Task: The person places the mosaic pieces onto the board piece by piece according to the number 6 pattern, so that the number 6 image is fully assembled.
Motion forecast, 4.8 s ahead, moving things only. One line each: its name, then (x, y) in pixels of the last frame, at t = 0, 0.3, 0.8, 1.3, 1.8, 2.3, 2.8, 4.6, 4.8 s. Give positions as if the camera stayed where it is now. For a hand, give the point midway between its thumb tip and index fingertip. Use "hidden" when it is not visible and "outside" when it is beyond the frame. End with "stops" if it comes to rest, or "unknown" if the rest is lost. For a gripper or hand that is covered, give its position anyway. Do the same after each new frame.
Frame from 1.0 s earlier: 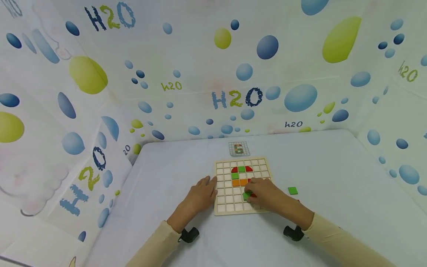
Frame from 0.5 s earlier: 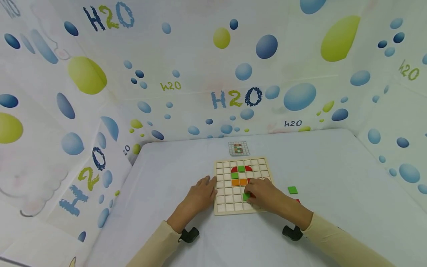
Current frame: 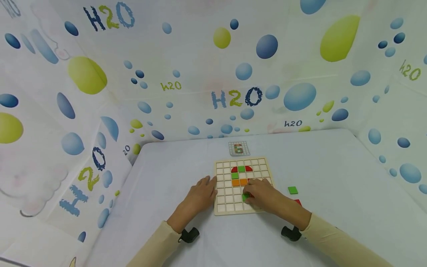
red quarter-circle mosaic tile: (298, 202) (298, 202) (298, 202) (298, 202) (297, 203) (296, 202) (292, 200) (241, 195) (240, 195)
right hand: (240, 200) (241, 198) (271, 185) (291, 197) (291, 207) (292, 206) (287, 203) (236, 196) (235, 198)

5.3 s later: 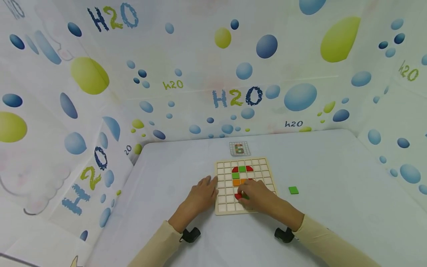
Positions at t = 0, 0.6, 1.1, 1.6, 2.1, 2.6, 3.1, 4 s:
right hand: (233, 199) (233, 199) (235, 199) (252, 185) (279, 180) (289, 190) (289, 194) (287, 191)

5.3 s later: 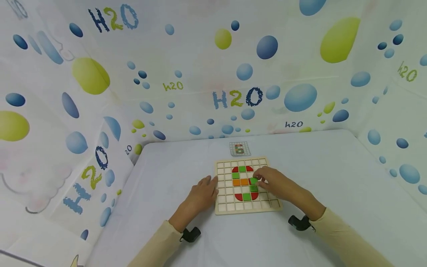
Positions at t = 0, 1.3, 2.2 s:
green square mosaic tile: (253, 181) (240, 189) (237, 189)
right hand: (250, 182) (235, 191) (233, 191)

